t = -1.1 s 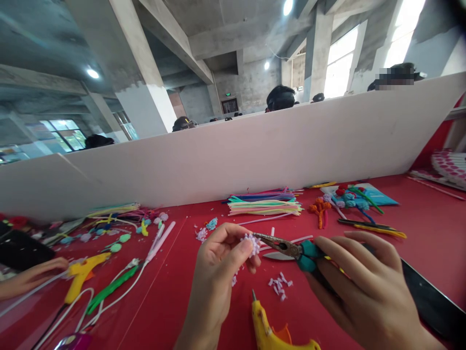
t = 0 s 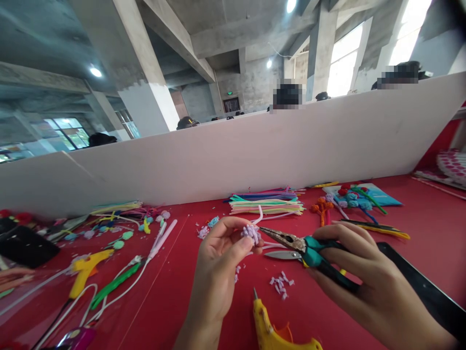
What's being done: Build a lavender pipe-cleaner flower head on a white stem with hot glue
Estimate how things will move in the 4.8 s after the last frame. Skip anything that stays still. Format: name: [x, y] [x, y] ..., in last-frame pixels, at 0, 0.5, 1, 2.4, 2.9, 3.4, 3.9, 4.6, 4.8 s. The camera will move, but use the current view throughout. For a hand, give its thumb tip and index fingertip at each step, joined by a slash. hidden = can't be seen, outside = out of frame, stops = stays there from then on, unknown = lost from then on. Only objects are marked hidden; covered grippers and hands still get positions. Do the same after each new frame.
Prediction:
lavender pipe-cleaner flower on a white stem: [252, 233] [254, 235] [256, 235] [253, 223] [271, 227] [276, 247] [279, 253] [258, 251] [253, 256]
green-handled pliers: [307, 250] [307, 250] [309, 250] [323, 244] [365, 309] [345, 308] [355, 315] stops
left hand: [252, 237]/[249, 228] [255, 238]/[252, 230] [259, 236]/[255, 231] [251, 233]/[246, 217] [269, 233]/[265, 218] [274, 254]/[270, 236] [281, 262]/[283, 259] [267, 260]/[267, 268] [263, 265]/[265, 273]
right hand: [312, 268]/[314, 268] [314, 266]/[315, 271] [322, 262]/[321, 265] [335, 261]/[331, 258] [372, 330]/[371, 327] [352, 326]/[353, 317] [285, 284]/[283, 297] [286, 312]/[279, 305] [295, 324]/[285, 306]

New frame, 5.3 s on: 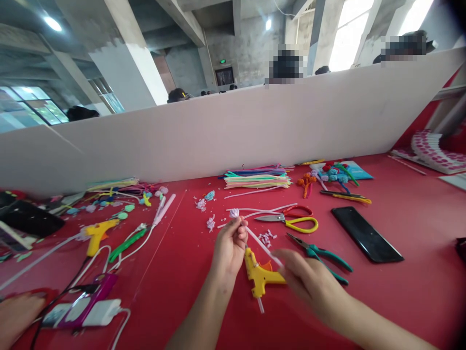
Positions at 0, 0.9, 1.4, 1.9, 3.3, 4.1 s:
lavender pipe-cleaner flower on a white stem: [234, 214] [237, 217] [265, 243] [265, 247] [251, 233] [247, 233]
yellow hot glue gun: [258, 275] [261, 257] [286, 233] [293, 240] [294, 231] [288, 257]
left hand: [242, 217]/[240, 219] [240, 223]/[241, 227] [264, 245]/[265, 246] [265, 249]/[264, 247] [254, 238]/[250, 231] [251, 237]/[245, 233]
right hand: [284, 270]/[270, 260] [277, 269]/[266, 257] [268, 249]/[271, 240] [271, 253]/[278, 246] [281, 238]/[283, 240] [278, 265]/[279, 266]

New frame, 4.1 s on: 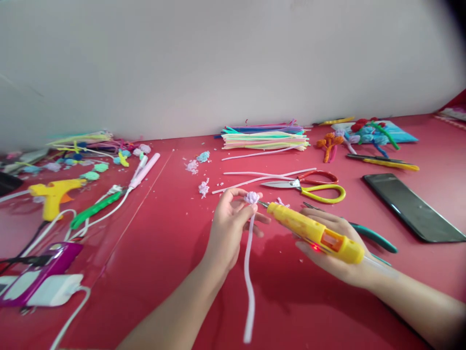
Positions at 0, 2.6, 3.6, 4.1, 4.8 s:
lavender pipe-cleaner flower on a white stem: [252, 198] [259, 196] [258, 196] [242, 186] [256, 199]
yellow hot glue gun: [317, 233] [325, 232] [323, 233] [302, 227] [276, 262]
left hand: [258, 205]/[248, 198] [259, 202]/[259, 190] [258, 202]/[258, 191] [243, 192]/[245, 184] [257, 203]/[259, 191]
right hand: [297, 243]/[297, 244] [299, 236]/[298, 237] [300, 238]/[304, 247] [291, 240]/[300, 236] [269, 205]/[266, 208]

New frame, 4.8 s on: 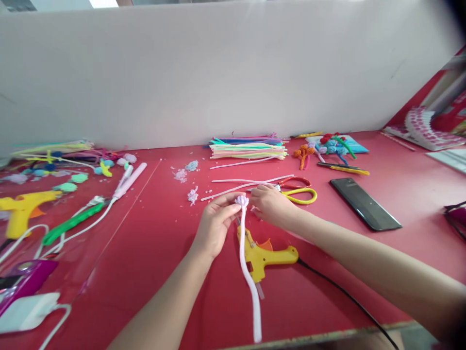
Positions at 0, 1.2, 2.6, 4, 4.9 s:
left hand: [243, 205]/[244, 195] [239, 206]/[240, 195] [245, 208]/[244, 198] [242, 212]/[245, 196] [234, 218]/[247, 206]
right hand: [254, 209]/[252, 211] [257, 197]/[254, 195] [253, 200]/[253, 204] [263, 193]/[262, 197] [257, 206]/[254, 211]

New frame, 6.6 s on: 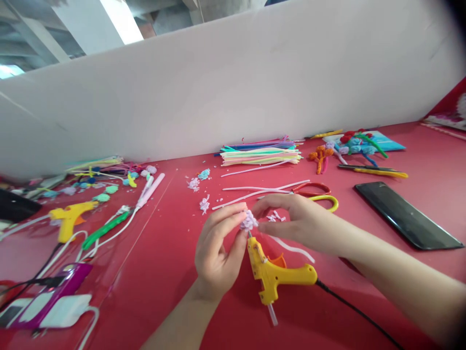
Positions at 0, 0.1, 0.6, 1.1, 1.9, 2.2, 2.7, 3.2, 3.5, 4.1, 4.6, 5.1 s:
lavender pipe-cleaner flower on a white stem: [249, 221] [250, 220] [237, 205] [235, 204] [241, 206] [242, 207] [242, 206] [242, 206] [240, 207] [230, 203] [243, 210] [252, 216]
yellow hot glue gun: [270, 275] [270, 275] [270, 275] [282, 249] [302, 238] [301, 238] [301, 237] [300, 237] [297, 238] [265, 266] [269, 278] [269, 278]
left hand: [242, 232]/[246, 218] [244, 231]/[249, 215] [236, 211]/[235, 198] [231, 205]/[233, 195] [232, 205]/[239, 201] [232, 206]/[240, 201] [233, 205]/[239, 201] [234, 205]/[239, 200] [235, 207]/[236, 201] [226, 202]/[227, 198] [241, 209]/[241, 204] [248, 213]/[252, 208]
right hand: [261, 224]/[255, 221] [260, 225]/[257, 228] [281, 260]/[277, 250] [296, 256]/[287, 246] [287, 248]/[293, 256] [287, 248]/[295, 257] [288, 248]/[297, 260] [286, 247]/[292, 256] [285, 248]/[295, 261] [279, 277]/[273, 264] [278, 213]/[278, 210] [274, 209]/[270, 211]

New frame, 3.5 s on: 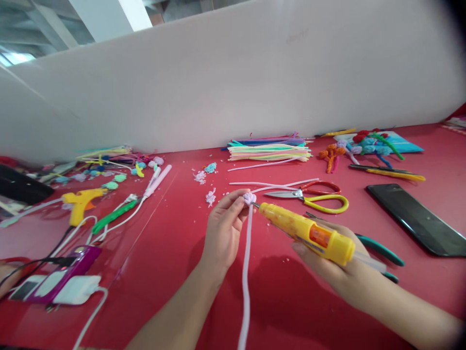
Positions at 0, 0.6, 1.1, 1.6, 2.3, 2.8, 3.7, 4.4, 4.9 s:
lavender pipe-cleaner flower on a white stem: [250, 199] [239, 195] [252, 203] [261, 209] [272, 216] [271, 217] [276, 218] [282, 226] [282, 227]
yellow hot glue gun: [309, 233] [270, 260] [274, 272] stops
left hand: [244, 199]/[245, 193] [235, 194]/[236, 190] [250, 202]/[250, 196] [258, 206]/[261, 201] [268, 214]/[272, 208] [270, 215]/[272, 208] [266, 228]/[276, 216] [270, 236]/[286, 226] [271, 236]/[285, 226]
right hand: [295, 242]/[304, 256] [284, 272]/[278, 259] [284, 209]/[284, 206] [283, 205]/[278, 206] [284, 218]/[281, 222] [284, 221]/[282, 224] [289, 219]/[290, 227] [290, 230]/[291, 234] [291, 231]/[291, 235]

